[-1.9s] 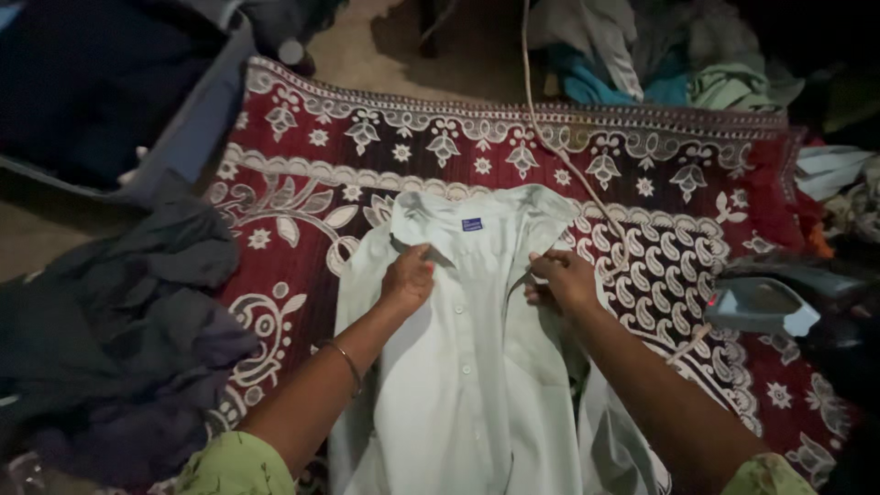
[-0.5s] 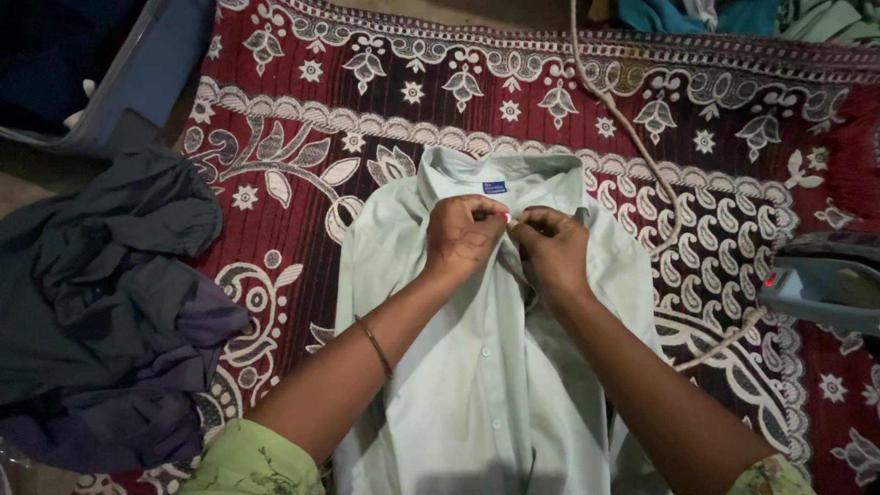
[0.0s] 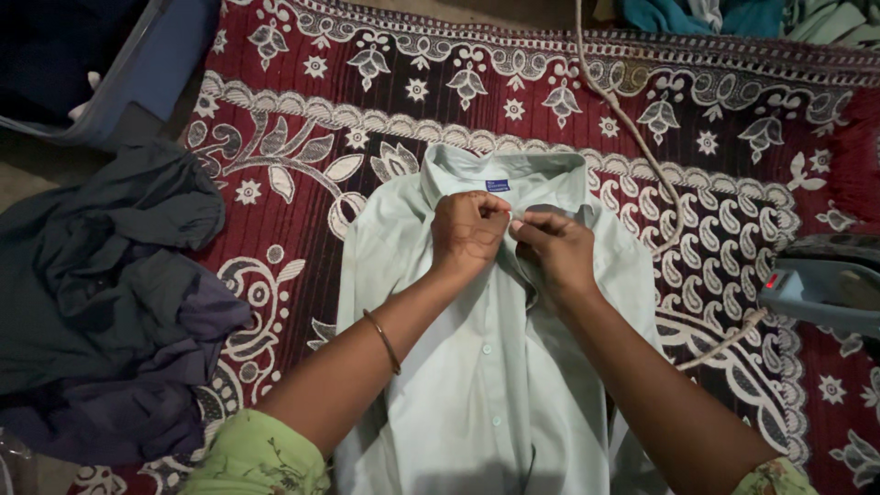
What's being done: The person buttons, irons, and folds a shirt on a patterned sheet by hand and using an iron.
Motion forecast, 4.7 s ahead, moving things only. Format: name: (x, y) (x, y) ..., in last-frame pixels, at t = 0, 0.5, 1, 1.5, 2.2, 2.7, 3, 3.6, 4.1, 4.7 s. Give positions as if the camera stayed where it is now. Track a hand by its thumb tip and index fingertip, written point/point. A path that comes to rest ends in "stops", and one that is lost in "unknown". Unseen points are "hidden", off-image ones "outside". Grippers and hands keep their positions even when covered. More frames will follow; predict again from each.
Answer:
left hand: (506, 212)/(504, 212) (509, 211)/(508, 210) (512, 208)/(507, 211) (505, 208)/(498, 210) (501, 207)/(499, 207) (496, 215)/(491, 213) (495, 211)/(486, 209) (513, 215)/(497, 209) (474, 282)/(473, 277) (471, 272)/(465, 272)
right hand: (516, 225)/(520, 220) (515, 225)/(517, 225) (510, 224)/(511, 218) (512, 224)/(512, 217) (510, 224)/(511, 213) (506, 228)/(506, 223) (508, 228)/(507, 221) (527, 219)/(523, 229) (503, 281)/(511, 257) (514, 278)/(514, 276)

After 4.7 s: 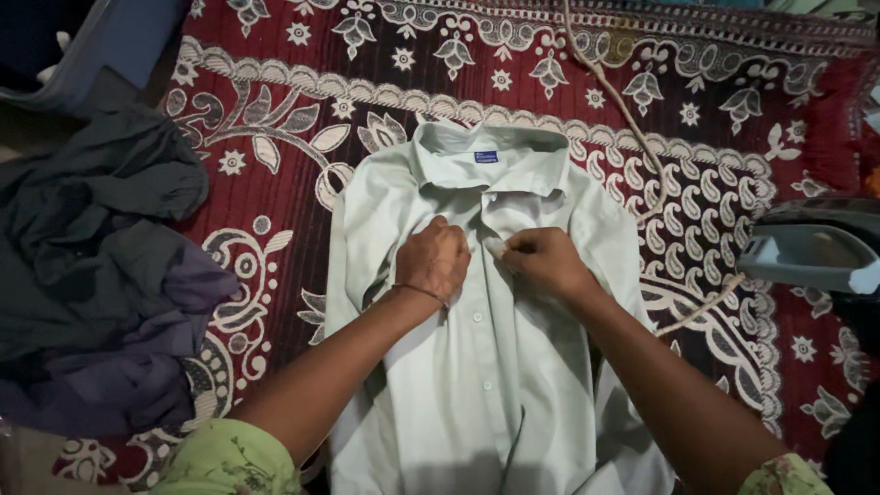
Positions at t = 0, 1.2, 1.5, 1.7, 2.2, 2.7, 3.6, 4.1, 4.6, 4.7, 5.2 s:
left hand: (462, 253)/(457, 253) (491, 246)/(493, 247) (501, 243)/(497, 248) (507, 240)/(497, 257) (493, 249)/(489, 256) (488, 241)/(488, 254) (463, 309)/(452, 304) (485, 291)/(478, 293) (482, 297)/(477, 291) (480, 297)/(477, 291) (485, 295)/(484, 289)
right hand: (506, 259)/(506, 257) (501, 251)/(500, 250) (501, 247)/(506, 242) (497, 253)/(506, 244) (499, 259)/(501, 253) (500, 255)/(499, 250) (490, 304)/(507, 289) (514, 285)/(524, 282) (513, 296)/(518, 299) (511, 297)/(516, 300) (501, 302)/(502, 296)

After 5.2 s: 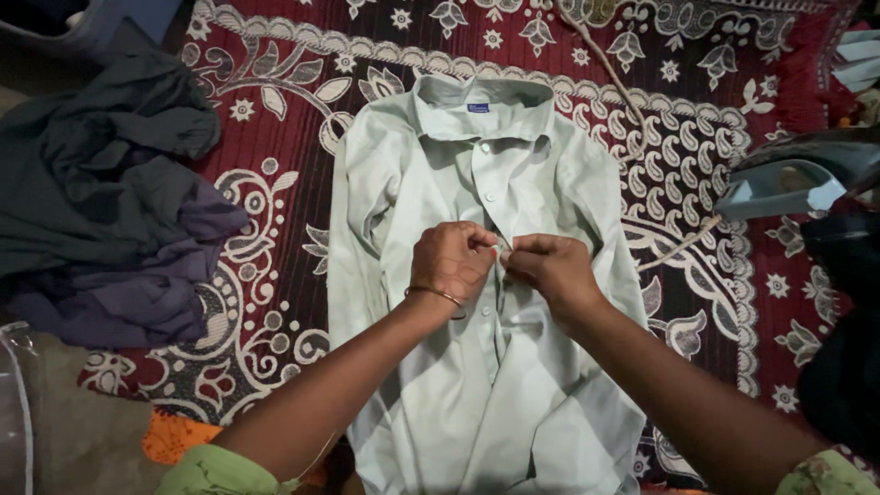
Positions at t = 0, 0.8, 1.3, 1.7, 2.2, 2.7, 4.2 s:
left hand: (492, 249)/(491, 243) (510, 242)/(502, 241) (494, 240)/(487, 235) (496, 280)/(485, 260) (485, 323)/(479, 307) (510, 316)/(505, 307) (515, 300)/(514, 294)
right hand: (507, 258)/(509, 252) (513, 245)/(512, 247) (505, 245)/(507, 247) (516, 256)/(526, 252) (500, 323)/(517, 312) (536, 321)/(539, 325) (535, 312)/(529, 305)

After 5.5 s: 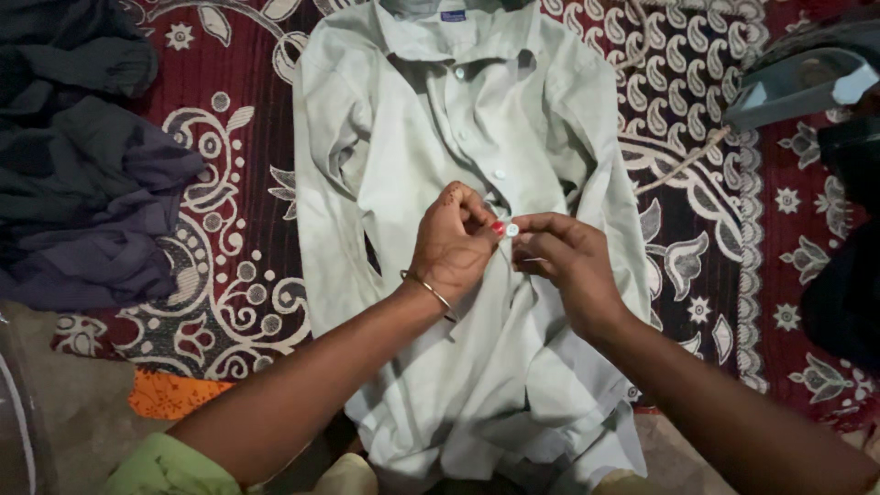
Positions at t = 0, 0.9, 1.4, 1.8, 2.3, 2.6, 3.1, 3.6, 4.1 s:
pale green button-up shirt: (488, 198) (473, 195) (474, 189) (478, 184) (468, 194) stops
left hand: (504, 226)/(484, 215) (421, 232)/(425, 210) (441, 225)/(436, 215) (458, 227)/(456, 223) (486, 231)/(486, 224) (485, 230)/(480, 224) (481, 223)/(468, 215) (474, 225)/(466, 211) (474, 231)/(471, 216)
right hand: (523, 239)/(516, 233) (481, 255)/(489, 239) (462, 240)/(497, 216) (496, 213)/(504, 206) (505, 234)/(511, 236) (500, 239)/(501, 236) (502, 236)/(503, 240) (505, 231)/(507, 243) (505, 231)/(510, 243)

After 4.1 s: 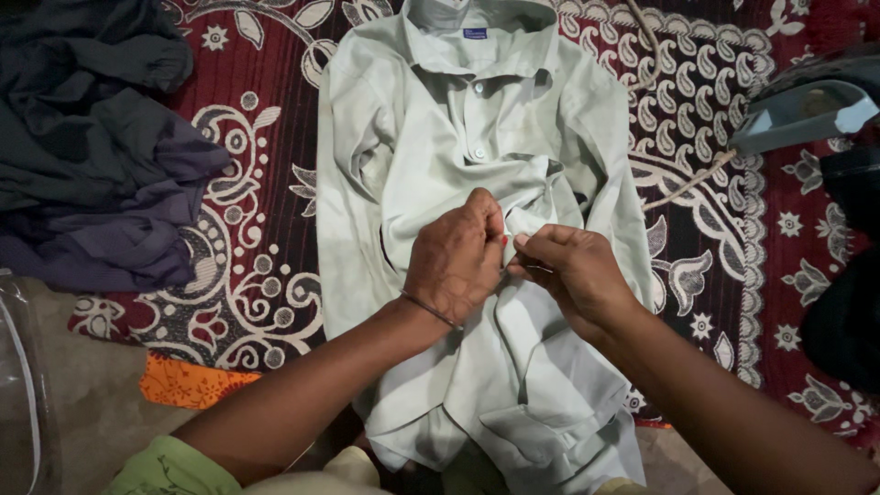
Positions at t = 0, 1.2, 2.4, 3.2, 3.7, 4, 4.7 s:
left hand: (493, 238)/(490, 223) (506, 241)/(486, 221) (495, 238)/(471, 219) (445, 290)/(457, 263) (429, 281)/(437, 278) (442, 272)/(432, 260) (447, 275)/(443, 269)
right hand: (523, 239)/(527, 251) (516, 257)/(519, 242) (519, 256)/(512, 241) (506, 300)/(525, 274) (506, 309)/(505, 297) (464, 309)/(478, 297) (481, 296)/(491, 275)

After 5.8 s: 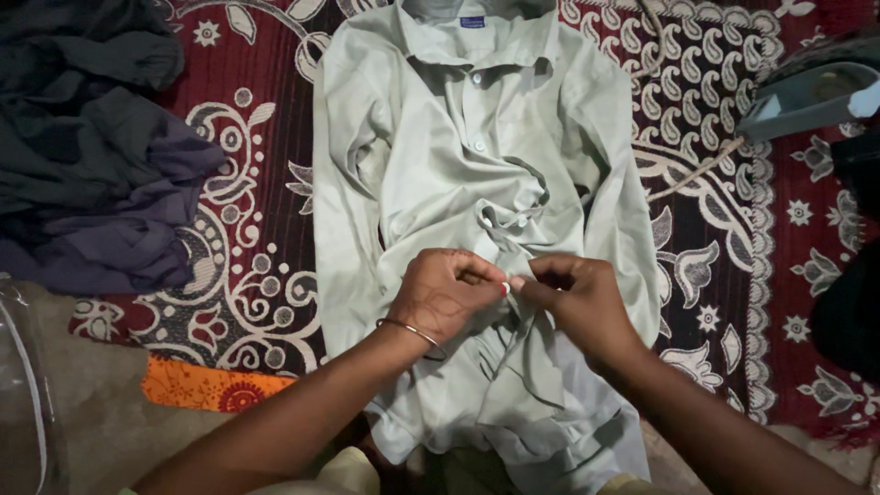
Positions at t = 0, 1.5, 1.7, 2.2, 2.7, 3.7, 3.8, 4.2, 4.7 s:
pale green button-up shirt: (484, 201) (485, 201) (485, 201) (484, 199) (482, 207) (471, 175) (461, 161) (469, 146) (461, 143)
left hand: (501, 288)/(501, 283) (501, 275)/(502, 270) (501, 274)/(504, 271) (496, 266)/(488, 264) (490, 257)/(474, 240) (160, 20)/outside (231, 40)/outside (332, 226)/(357, 174) (265, 231)/(248, 140)
right hand: (518, 284)/(522, 282) (526, 284)/(519, 273) (517, 280)/(521, 263) (507, 281)/(518, 257) (501, 273)/(504, 256) (741, 31)/outside (684, 59)/outside (566, 262)/(543, 223) (609, 256)/(610, 187)

